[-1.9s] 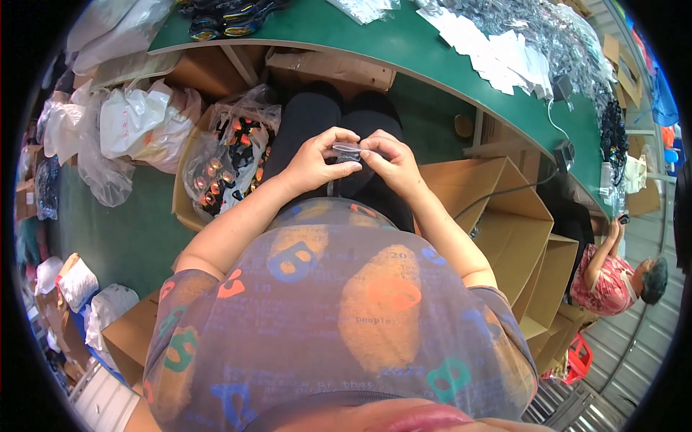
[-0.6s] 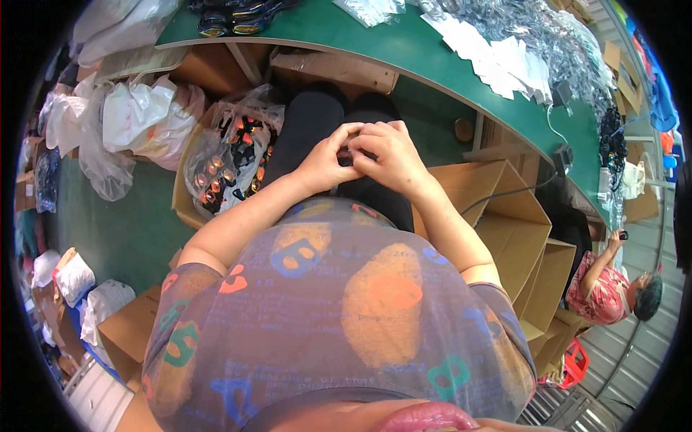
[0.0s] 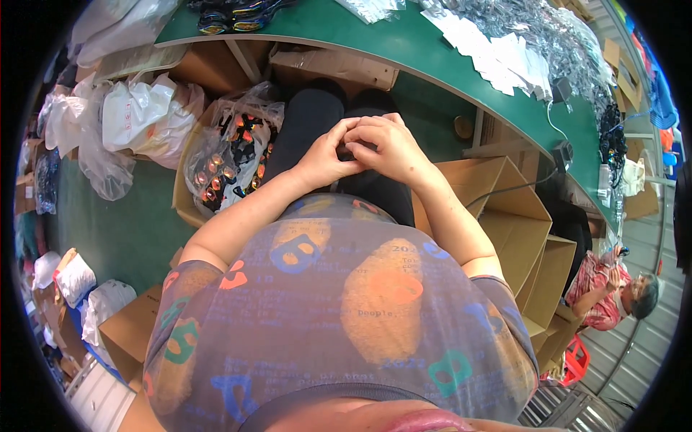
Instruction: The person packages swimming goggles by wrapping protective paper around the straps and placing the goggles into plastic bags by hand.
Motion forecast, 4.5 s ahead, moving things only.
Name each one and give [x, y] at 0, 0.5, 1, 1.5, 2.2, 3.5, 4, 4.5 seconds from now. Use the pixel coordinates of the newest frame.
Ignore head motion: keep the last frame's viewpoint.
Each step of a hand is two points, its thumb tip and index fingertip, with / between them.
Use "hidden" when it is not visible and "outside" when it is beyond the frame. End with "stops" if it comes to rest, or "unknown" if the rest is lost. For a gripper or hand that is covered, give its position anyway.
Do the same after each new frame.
swimming goggles packed in a clear bag: [344, 152] [345, 153] [343, 151] [351, 170] [361, 171] hidden hidden hidden
left hand: [367, 165]/[365, 123] [368, 165]/[367, 123] [361, 160]/[358, 128] [349, 152]/[348, 152] [347, 148]/[349, 151] [372, 130]/[372, 136] [371, 124]/[372, 131] [361, 115]/[362, 122]
right hand: [355, 149]/[352, 144] [359, 149]/[356, 141] [360, 147]/[358, 143] [369, 160]/[370, 157] [391, 173]/[402, 177] outside outside unknown

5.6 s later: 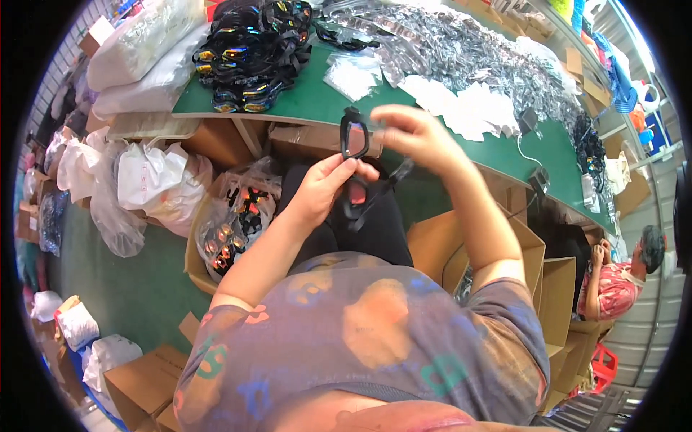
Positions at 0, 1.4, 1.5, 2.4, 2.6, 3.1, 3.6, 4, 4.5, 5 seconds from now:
black swimming goggles with mirrored lenses: [355, 165] [311, 177] [315, 174] [339, 175] [338, 183] [340, 189] [322, 193] [327, 197] [338, 195] [354, 188]
clear moulded plastic goggle insert: hidden [347, 7] [351, 3] [340, 168] [339, 178] [343, 192] [324, 189] [331, 191] [339, 190] [355, 183]
small clear accessory packet: hidden hidden hidden hidden hidden hidden hidden hidden [406, 118] [357, 188]
left hand: [354, 159]/[368, 168] [310, 168]/[317, 174] [313, 167]/[320, 173] [338, 176]/[345, 175] [337, 182]/[345, 180] [331, 200]/[328, 197] [317, 198]/[315, 194] [328, 197]/[332, 200] [343, 188]/[348, 193] [355, 200]/[360, 187]
right hand: [380, 136]/[374, 127] [365, 9]/[374, 13] [371, 10]/[377, 16] [349, 176]/[359, 189] [358, 178]/[359, 159] [351, 206]/[339, 170] [417, 133]/[417, 127] [450, 85]/[440, 79] [416, 126]/[415, 118] [367, 204]/[367, 199]

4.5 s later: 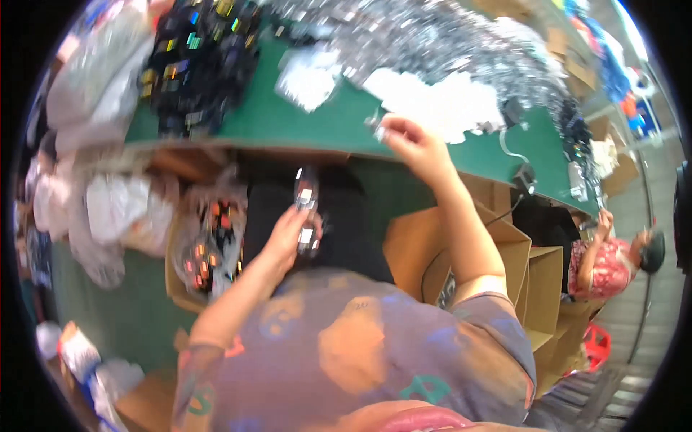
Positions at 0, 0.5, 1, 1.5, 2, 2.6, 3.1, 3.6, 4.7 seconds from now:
black swimming goggles with mirrored lenses: [306, 212] [322, 205] [318, 208] [322, 211] [323, 214] [317, 215] [316, 206] [321, 226] [310, 212]
clear moulded plastic goggle insert: [306, 210] [322, 202] [318, 206] [321, 209] [323, 211] [317, 213] [315, 204] hidden hidden
small clear accessory packet: [376, 126] [324, 208] [319, 207] [322, 210] [323, 212] [317, 215] hidden hidden hidden
white protective paper strip: hidden hidden hidden hidden [418, 97] [402, 103] [317, 235] [321, 217] [311, 202]
left hand: [309, 208]/[316, 211] [323, 223]/[329, 204] [317, 219]/[329, 206] [322, 227]/[330, 215] [323, 229]/[330, 216] [317, 228]/[325, 216] [311, 223]/[325, 212] [324, 232]/[330, 222] [312, 227]/[315, 210]
right hand: [389, 136]/[387, 126] [337, 226]/[336, 220] [400, 110]/[406, 100] [404, 108]/[413, 106] [412, 111]/[414, 109] [429, 118]/[420, 114] [330, 207]/[328, 206] [332, 189]/[332, 182] [333, 170]/[334, 158]

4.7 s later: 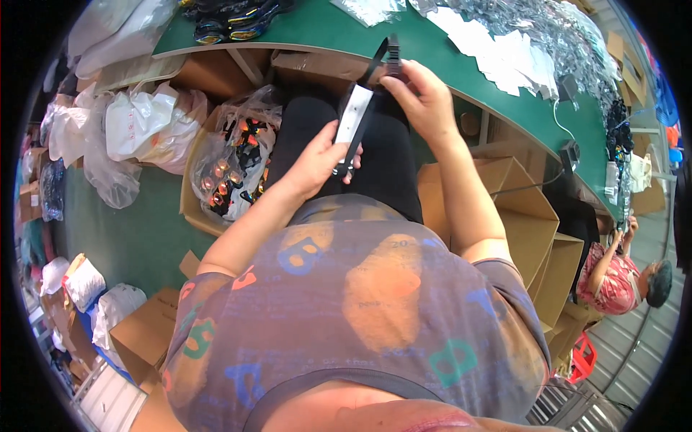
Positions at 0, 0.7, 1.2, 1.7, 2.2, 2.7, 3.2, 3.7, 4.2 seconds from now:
black swimming goggles with mirrored lenses: [351, 127] [354, 130] [355, 129] [346, 132] [318, 166] [322, 167] [352, 162] [359, 134] [379, 134]
white protective paper strip: [353, 120] [354, 124] [352, 129] [345, 131] [323, 169] [325, 172] [355, 162] [370, 146] hidden
left hand: [350, 145]/[354, 130] [356, 145]/[361, 135] [360, 152]/[364, 140] [351, 154]/[352, 138] [314, 156]/[335, 161] [322, 155]/[338, 160] [342, 138]/[351, 175] [370, 144]/[373, 126] [359, 103]/[362, 96]
right hand: [384, 85]/[386, 74] [369, 76]/[367, 68] [359, 79]/[359, 69] [353, 73]/[342, 75] [356, 139]/[338, 134] [367, 152]/[336, 133] [362, 177]/[364, 162] [356, 162]/[354, 156] [371, 144]/[366, 141]

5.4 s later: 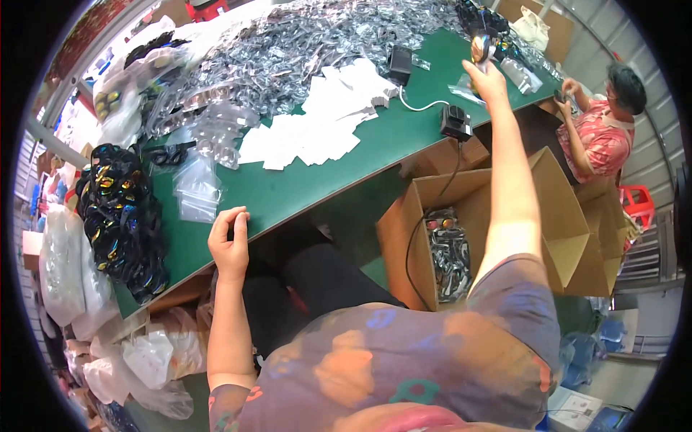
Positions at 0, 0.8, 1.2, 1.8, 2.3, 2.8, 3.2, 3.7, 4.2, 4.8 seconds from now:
black swimming goggles with mirrored lenses: [480, 54] [182, 99] [141, 137] [313, 160] [307, 160] [307, 160] [310, 159] [290, 262] [307, 268] [314, 262]
white protective paper strip: hidden hidden hidden hidden hidden hidden hidden [298, 267] [310, 267] [319, 264]
bunch of clear plastic bags: [466, 89] [194, 112] [178, 156] [178, 156] [178, 156] [178, 156] [178, 156] hidden hidden hidden
single clear plastic bag: hidden hidden hidden hidden hidden [170, 159] [161, 148] [277, 286] [286, 279] [283, 282]
left hand: [240, 217]/[242, 213] [250, 220]/[249, 217] [252, 225]/[251, 222] [250, 224]/[250, 220] [174, 175]/[178, 164] [160, 194]/[160, 182] [151, 161]/[153, 162] [252, 284]/[255, 273] [297, 305]/[291, 293] [293, 295]/[294, 288]
right hand: [460, 65]/[465, 65] [181, 120]/[194, 106] [138, 159]/[150, 147] [301, 170]/[301, 161] [290, 170]/[293, 160] [291, 171]/[296, 164] [293, 173]/[296, 163] [287, 284]/[279, 268] [300, 282]/[298, 272] [306, 278]/[304, 265]

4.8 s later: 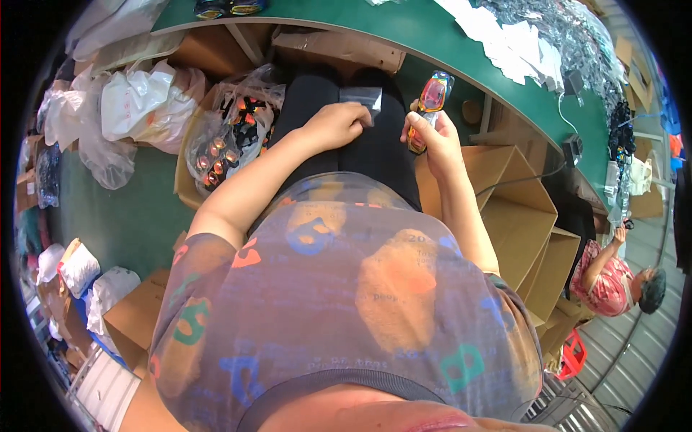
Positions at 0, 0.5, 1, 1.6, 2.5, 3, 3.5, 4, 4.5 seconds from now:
black swimming goggles with mirrored lenses: [428, 112] [435, 110] [442, 113] [416, 117] [393, 101] [405, 105] [392, 119] [399, 120] [375, 138]
white protective paper strip: [431, 118] [438, 116] [445, 119] [418, 124] [405, 102] [416, 101] [407, 116] [406, 116] hidden
single clear plastic bag: [361, 105] [373, 134] [359, 115] [358, 123] [354, 107] [361, 130] [364, 127] [366, 114] [337, 86]
left hand: [358, 123]/[364, 118] [382, 94]/[387, 80] [364, 169]/[367, 146] [356, 121]/[353, 120] [365, 132]/[358, 126] [351, 113]/[355, 116] [355, 126]/[348, 123] [353, 108]/[352, 105] [366, 134]/[366, 130]
right hand: [411, 116]/[412, 106] [420, 113]/[420, 103] [426, 115]/[427, 108] [398, 125]/[398, 115] [372, 127]/[377, 111] [381, 127]/[384, 111] [372, 142]/[378, 122] [382, 140]/[393, 127] [372, 146]/[382, 140]

